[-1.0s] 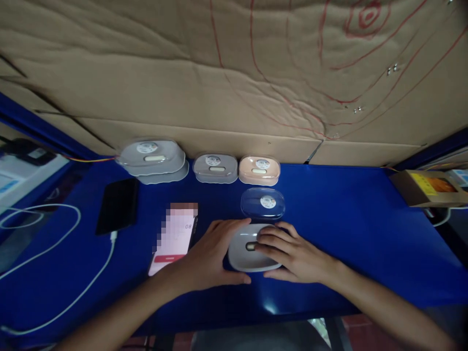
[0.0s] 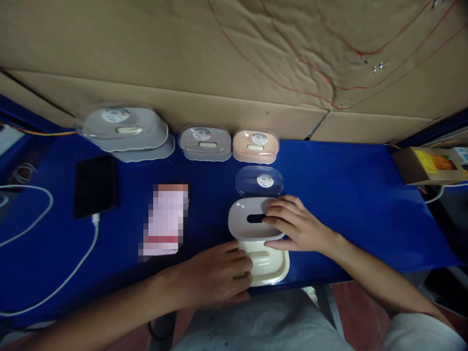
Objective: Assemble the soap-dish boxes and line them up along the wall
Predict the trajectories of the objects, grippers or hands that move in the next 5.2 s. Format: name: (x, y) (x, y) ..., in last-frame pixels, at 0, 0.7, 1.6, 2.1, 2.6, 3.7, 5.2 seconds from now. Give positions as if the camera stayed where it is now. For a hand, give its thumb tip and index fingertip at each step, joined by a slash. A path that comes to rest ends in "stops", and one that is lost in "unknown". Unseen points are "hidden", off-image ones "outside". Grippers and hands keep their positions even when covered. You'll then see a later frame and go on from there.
light gray slotted soap-dish tray: (257, 218) (255, 215) (258, 214) (250, 237) (242, 233) (236, 239) (253, 223)
cream soap-dish base: (262, 262) (256, 263) (216, 210) (222, 205) (241, 229) (236, 236) (253, 224)
clear lid with round sticker: (259, 182) (259, 182) (259, 182) (259, 182) (259, 182) (238, 240) (254, 222)
left hand: (254, 292)/(246, 285) (236, 232)/(245, 210) (149, 187)/(221, 198) (188, 176)/(237, 198) (221, 219)/(249, 209) (229, 205)/(241, 210) (242, 230)/(242, 207)
right hand: (265, 245)/(263, 223) (262, 306)/(260, 277) (257, 267)/(256, 248) (270, 259)/(255, 259) (262, 257)/(246, 251) (260, 273)/(245, 242) (286, 252)/(281, 190)

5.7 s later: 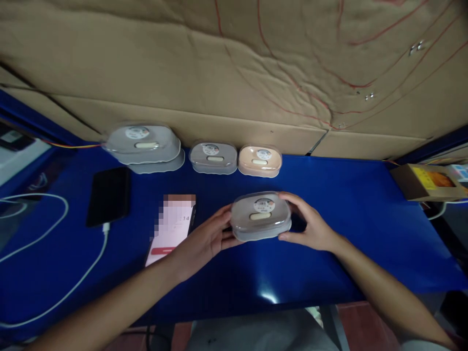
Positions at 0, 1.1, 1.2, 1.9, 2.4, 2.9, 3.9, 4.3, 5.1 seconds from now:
light gray slotted soap-dish tray: (260, 216) (304, 170) (301, 168) (251, 160) stops
cream soap-dish base: (260, 217) (304, 171) (300, 169) (251, 161) stops
clear lid with round sticker: (260, 211) (305, 165) (302, 163) (252, 156) stops
gray slotted soap-dish tray: (214, 159) (216, 183) (226, 198) (266, 235) (265, 238) (257, 247) (265, 224) (266, 220) (266, 207)
cream soap-dish base: (214, 159) (217, 185) (227, 200) (267, 238) (265, 237) (257, 246) (256, 249) (238, 266) (250, 235)
clear lid with round sticker: (214, 154) (216, 180) (226, 194) (267, 232) (275, 223) (269, 201) (275, 188) stops
left hand: (235, 212)/(244, 208) (217, 200)/(221, 183) (219, 214)/(228, 198) (246, 245)/(264, 220) (248, 261)/(254, 209) (244, 275)/(254, 221) (249, 270)/(245, 204) (224, 271)/(242, 219) (242, 238)/(246, 216)
right hand: (278, 237)/(279, 195) (315, 181)/(323, 167) (313, 181)/(318, 167) (277, 192)/(272, 167) (285, 246)/(278, 213) (280, 231)/(271, 213) (274, 246)/(269, 229) (272, 242)/(269, 226) (276, 250)/(272, 225)

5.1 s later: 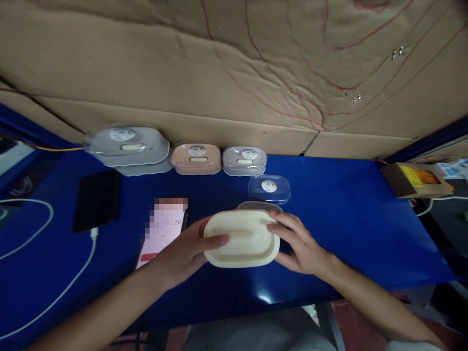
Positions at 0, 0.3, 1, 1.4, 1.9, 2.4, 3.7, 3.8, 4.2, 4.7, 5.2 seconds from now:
gray slotted soap-dish tray: (259, 209) (258, 222) (252, 234) (247, 231) (248, 228) (249, 230) (247, 240) (247, 241) (245, 237) (246, 227) (277, 197)
cream soap-dish base: (241, 237) (214, 202) (245, 231) (246, 228) (246, 226) (246, 227) (248, 238) (248, 240) (245, 235) (245, 227) (277, 198)
clear lid with round sticker: (269, 189) (269, 189) (269, 189) (269, 189) (269, 189) (269, 189) (251, 240) (252, 242) (248, 237) (246, 227) (277, 194)
left hand: (234, 240)/(240, 218) (201, 198)/(204, 187) (221, 219)/(240, 219) (233, 231)/(242, 220) (228, 224)/(242, 215) (238, 241)/(241, 218) (229, 220)/(247, 223) (231, 222)/(248, 224) (236, 235)/(246, 222) (228, 237)/(234, 209) (230, 220)/(229, 198)
right hand: (269, 251)/(265, 226) (262, 246)/(257, 219) (263, 255)/(251, 252) (261, 252)/(249, 246) (262, 248)/(250, 245) (261, 249)/(247, 246) (256, 279)/(252, 241) (257, 278)/(252, 241) (253, 278)/(247, 237) (261, 249)/(267, 212) (286, 216)/(289, 181)

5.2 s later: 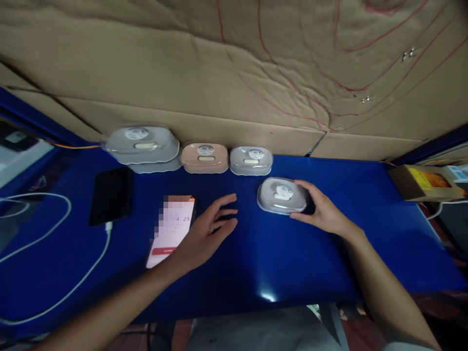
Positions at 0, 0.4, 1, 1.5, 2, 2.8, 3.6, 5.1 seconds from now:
gray slotted soap-dish tray: (282, 196) (318, 166) (301, 165) (264, 163) stops
cream soap-dish base: (282, 197) (318, 167) (301, 166) (264, 163) stops
clear lid with round sticker: (282, 193) (320, 162) (303, 161) (265, 158) stops
peach slotted soap-dish tray: (205, 158) (204, 159) (251, 210) (270, 234) (260, 247) (260, 238) (264, 219) (239, 213)
cream soap-dish base: (206, 159) (205, 159) (251, 211) (269, 235) (260, 245) (259, 237) (255, 294) (239, 212)
clear lid with round sticker: (205, 154) (204, 155) (252, 206) (269, 231) (276, 216) (279, 195) stops
left hand: (236, 218)/(236, 197) (218, 184)/(218, 162) (239, 226)/(264, 219) (248, 252)/(272, 221) (257, 271)/(254, 203) (257, 268)/(258, 210) (240, 280)/(250, 272) (221, 200)/(232, 197)
right hand: (291, 215)/(294, 181) (322, 182)/(335, 161) (320, 179)/(316, 164) (285, 211)/(285, 181) (277, 251)/(271, 212) (264, 268)/(258, 238) (266, 248)/(265, 223) (271, 229)/(275, 197)

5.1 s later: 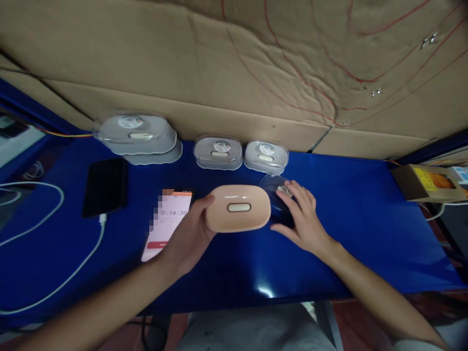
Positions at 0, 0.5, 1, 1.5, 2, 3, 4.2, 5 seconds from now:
light gray slotted soap-dish tray: (219, 154) (219, 154) (219, 154) (219, 154) (219, 154) (265, 228) (258, 236) (260, 223)
cream soap-dish base: (219, 154) (219, 154) (219, 154) (219, 154) (219, 154) (265, 229) (258, 235) (252, 239)
clear lid with round sticker: (219, 150) (219, 150) (219, 150) (219, 150) (219, 150) (265, 226) (280, 199) (278, 192)
peach slotted soap-dish tray: (238, 209) (247, 218) (252, 220) (253, 220) (264, 213) (289, 166) (278, 159) (278, 159)
cream soap-dish base: (238, 208) (248, 217) (253, 219) (253, 218) (263, 213) (289, 168) (278, 159) (278, 159)
clear lid with round sticker: (279, 192) (256, 216) (259, 221) (257, 220) (265, 211) (290, 161) (279, 154) (279, 154)
left hand: (220, 195)/(231, 193) (231, 200)/(248, 201) (233, 203)/(257, 202) (233, 203)/(256, 202) (238, 207)/(237, 192) (251, 240)/(265, 235) (246, 256)/(255, 203) (253, 257)/(249, 199)
right hand: (270, 226)/(275, 193) (268, 242)/(266, 209) (264, 248)/(262, 221) (265, 247)/(262, 222) (273, 236)/(267, 210) (299, 180)/(300, 161) (280, 218)/(282, 193) (264, 248)/(261, 227)

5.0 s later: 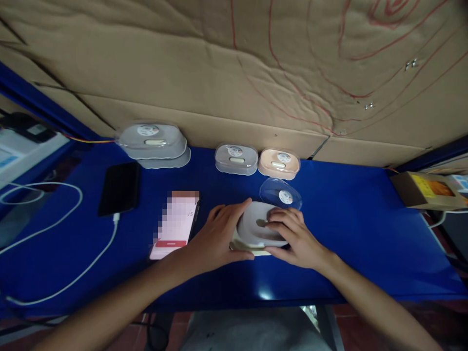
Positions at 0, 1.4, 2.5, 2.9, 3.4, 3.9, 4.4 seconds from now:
light gray slotted soap-dish tray: (263, 224) (250, 241) (252, 221) (255, 223) stops
cream soap-dish base: (254, 240) (240, 202) (252, 220) (255, 222) stops
clear lid with round sticker: (280, 196) (280, 196) (286, 196) (261, 222) stops
left hand: (255, 258)/(252, 202) (228, 193)/(240, 191) (237, 202)/(252, 209) (240, 206)/(257, 212) (250, 223)/(255, 211) (248, 220)/(254, 212) (244, 215)/(254, 214)
right hand: (266, 249)/(263, 229) (268, 252)/(253, 249) (289, 209)/(284, 193) (269, 243)/(261, 224) (265, 244)/(254, 232) (263, 247)/(253, 234) (260, 249)/(250, 234)

